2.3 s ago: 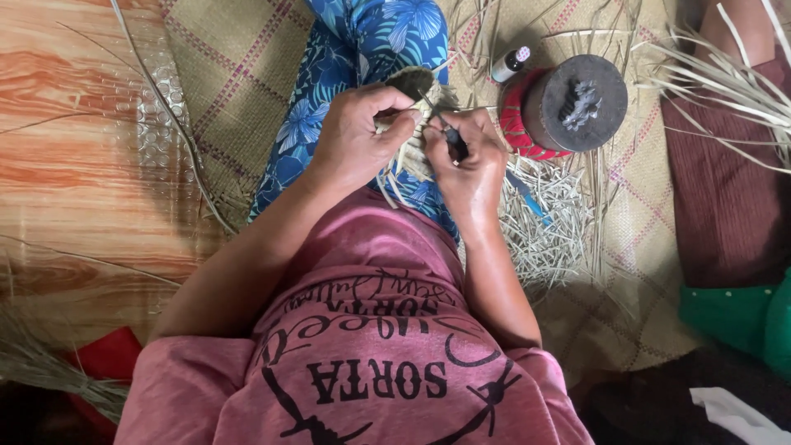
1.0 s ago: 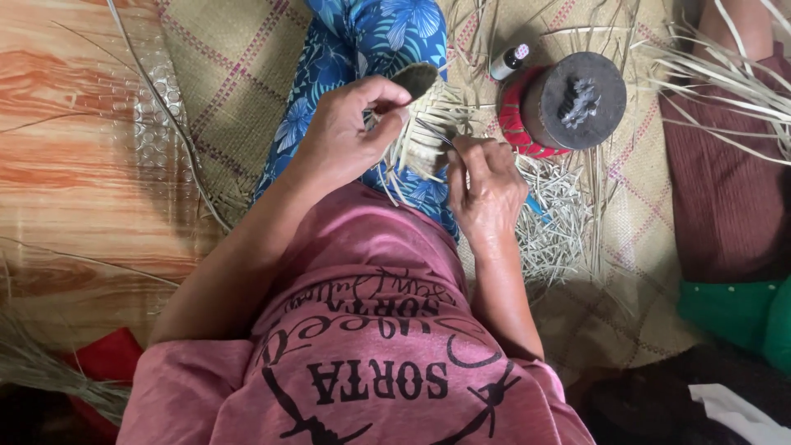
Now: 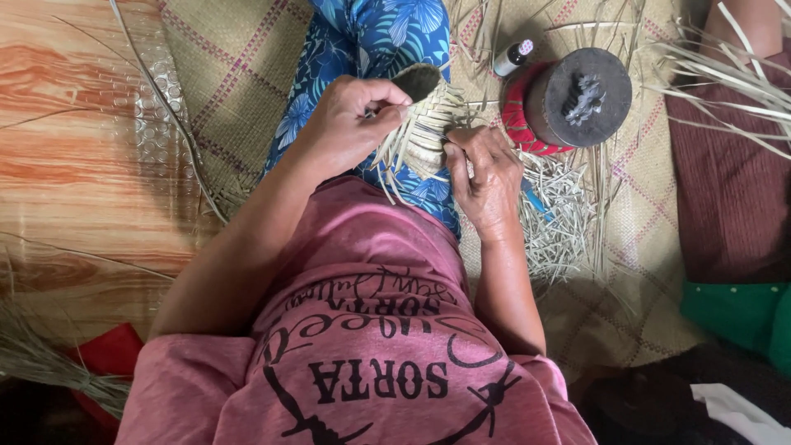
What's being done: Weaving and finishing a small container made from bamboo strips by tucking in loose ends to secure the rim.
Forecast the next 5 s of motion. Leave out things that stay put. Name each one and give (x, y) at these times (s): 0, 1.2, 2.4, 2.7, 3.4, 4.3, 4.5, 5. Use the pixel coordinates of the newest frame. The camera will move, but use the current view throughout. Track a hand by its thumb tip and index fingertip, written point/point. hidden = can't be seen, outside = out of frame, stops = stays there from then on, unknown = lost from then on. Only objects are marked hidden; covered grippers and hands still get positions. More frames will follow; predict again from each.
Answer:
black-handled metal weaving tool: (447, 140) (445, 127) (444, 123) (440, 124) (428, 130) stops
left hand: (405, 113)/(412, 116) (423, 136)/(438, 140) (394, 111)/(419, 113) (407, 123)/(419, 127) (402, 119)/(395, 113) (388, 123)/(393, 117) (388, 123)/(393, 119) (395, 120)/(394, 116)
right hand: (450, 146)/(451, 138) (443, 129)/(447, 124) (442, 126)/(445, 124) (441, 128)/(441, 124) (428, 133)/(432, 131) (438, 140)/(439, 131) stops

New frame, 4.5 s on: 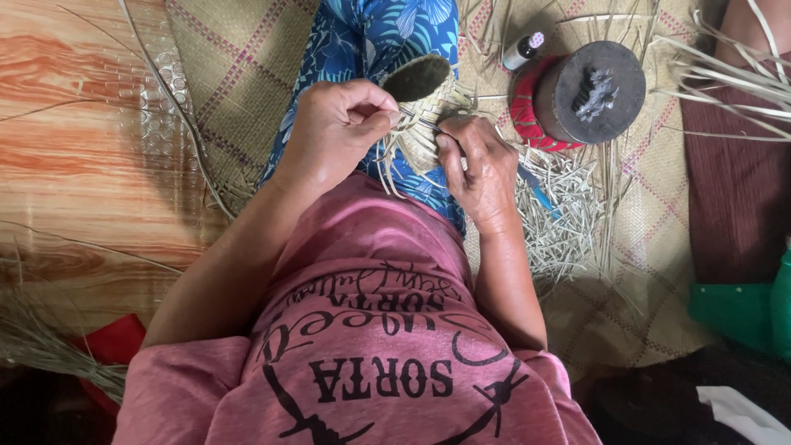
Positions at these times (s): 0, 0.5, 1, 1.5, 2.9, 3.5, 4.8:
black-handled metal weaving tool: (436, 129) (439, 129) (442, 129) (438, 129) (448, 139) (457, 143) (475, 144)
left hand: (392, 120)/(398, 116) (400, 116)/(399, 112) (406, 119)/(405, 109) (406, 122)/(401, 89) (411, 109)/(413, 109) (412, 112)/(417, 112) (416, 107)/(409, 112)
right hand: (444, 139)/(443, 130) (447, 140)/(443, 128) (449, 139)/(448, 132) (446, 137)/(446, 131) (452, 146)/(453, 140) (466, 151)/(466, 150) (485, 153)/(486, 147)

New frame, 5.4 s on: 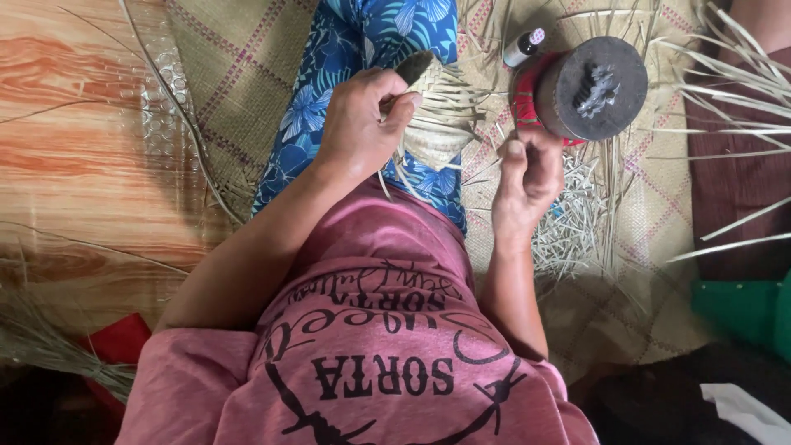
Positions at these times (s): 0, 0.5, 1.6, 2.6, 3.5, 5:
black-handled metal weaving tool: (513, 146) (468, 119) (476, 122) (502, 142) (492, 148) (462, 116)
left hand: (413, 100)/(406, 104) (398, 81)/(406, 94) (420, 73)/(428, 67) (390, 106)/(402, 104) (391, 119)/(409, 127) (419, 110)/(414, 121)
right hand: (513, 145)/(515, 140) (448, 118)/(451, 115) (460, 116)/(471, 92) (484, 138)/(488, 114) (484, 140)/(483, 132) (450, 109)/(444, 115)

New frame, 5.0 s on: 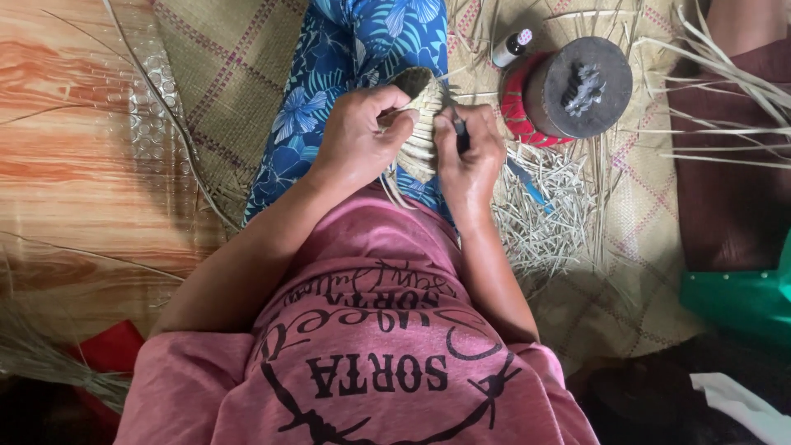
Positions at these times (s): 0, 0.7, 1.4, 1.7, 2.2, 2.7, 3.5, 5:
small woven bamboo container: (417, 124) (424, 130) (423, 128) (422, 128) (423, 123) (434, 83) (464, 104) (427, 101)
black-handled metal weaving tool: (456, 121) (467, 138) (467, 131) (463, 129) (449, 126) (548, 144) (520, 110) (462, 131)
left hand: (414, 116)/(410, 126) (405, 124)/(417, 138) (412, 127)/(427, 127) (421, 122)/(421, 129) (425, 121)/(426, 120) (400, 83)/(416, 69) (437, 93)/(463, 100) (413, 95)/(418, 99)
right hand: (444, 114)/(439, 120) (446, 134)/(445, 136) (446, 128)/(442, 135) (441, 126)/(440, 133) (441, 129)/(442, 116) (518, 141)/(524, 124) (491, 105)/(489, 110) (472, 140)/(467, 122)

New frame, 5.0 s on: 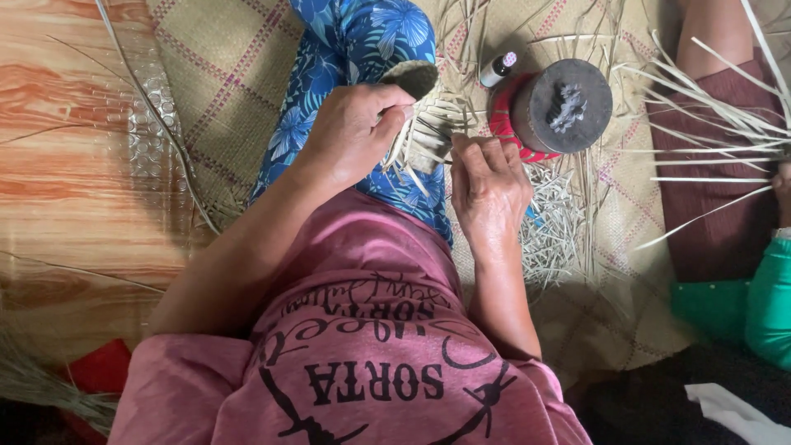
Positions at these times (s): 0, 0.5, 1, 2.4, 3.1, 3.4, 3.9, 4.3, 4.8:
small woven bamboo container: (419, 116) (417, 123) (416, 124) (403, 122) (402, 125) (402, 124) (402, 126) (404, 126) (415, 127)
black-handled metal weaving tool: (452, 143) (441, 139) (438, 137) (412, 141) (419, 146) (418, 145) (415, 143) (419, 144) (422, 144)
left hand: (406, 111)/(410, 114) (397, 112)/(409, 120) (403, 111)/(418, 102) (369, 119)/(375, 119) (379, 125)/(364, 123) (380, 125)/(362, 122) (376, 134)/(366, 114) (381, 128)/(372, 115) (382, 121)/(403, 110)
right hand: (462, 152)/(456, 135) (447, 152)/(441, 137) (440, 145)/(441, 133) (414, 142)/(413, 134) (422, 150)/(420, 141) (420, 150)/(420, 141) (420, 150)/(419, 141) (422, 150)/(420, 138) (428, 152)/(427, 141)

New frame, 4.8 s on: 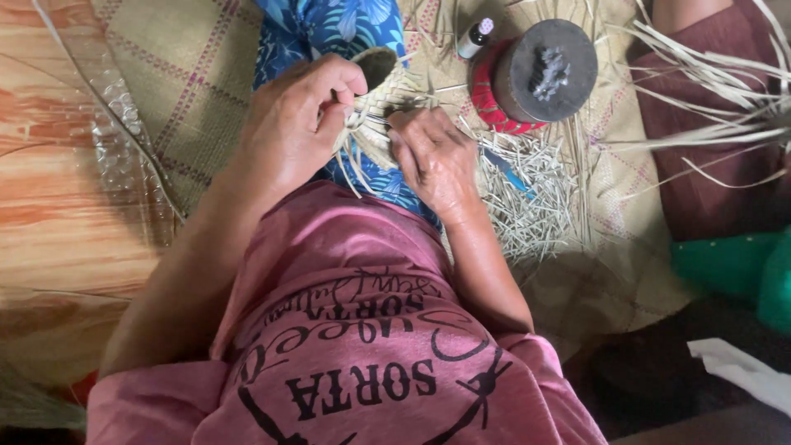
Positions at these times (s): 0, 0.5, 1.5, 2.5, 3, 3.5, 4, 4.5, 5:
black-handled metal weaving tool: (388, 124) (390, 123) (397, 124) (403, 130) (404, 133) (409, 135) (421, 140) (427, 146) (429, 145)
left hand: (339, 103)/(358, 89) (342, 85)/(346, 59) (352, 127)/(358, 115) (353, 119)/(353, 91) (346, 117)/(355, 105) (347, 115)/(357, 106) (354, 116)/(362, 104) (355, 121)/(370, 108) (356, 120)/(371, 110)
right hand: (396, 132)/(393, 120) (396, 131)/(393, 119) (401, 131)/(399, 119) (412, 138)/(408, 126) (416, 136)/(409, 133) (417, 140)/(412, 134) (426, 143)/(421, 134) (425, 145)/(420, 144) (425, 147)/(422, 143)

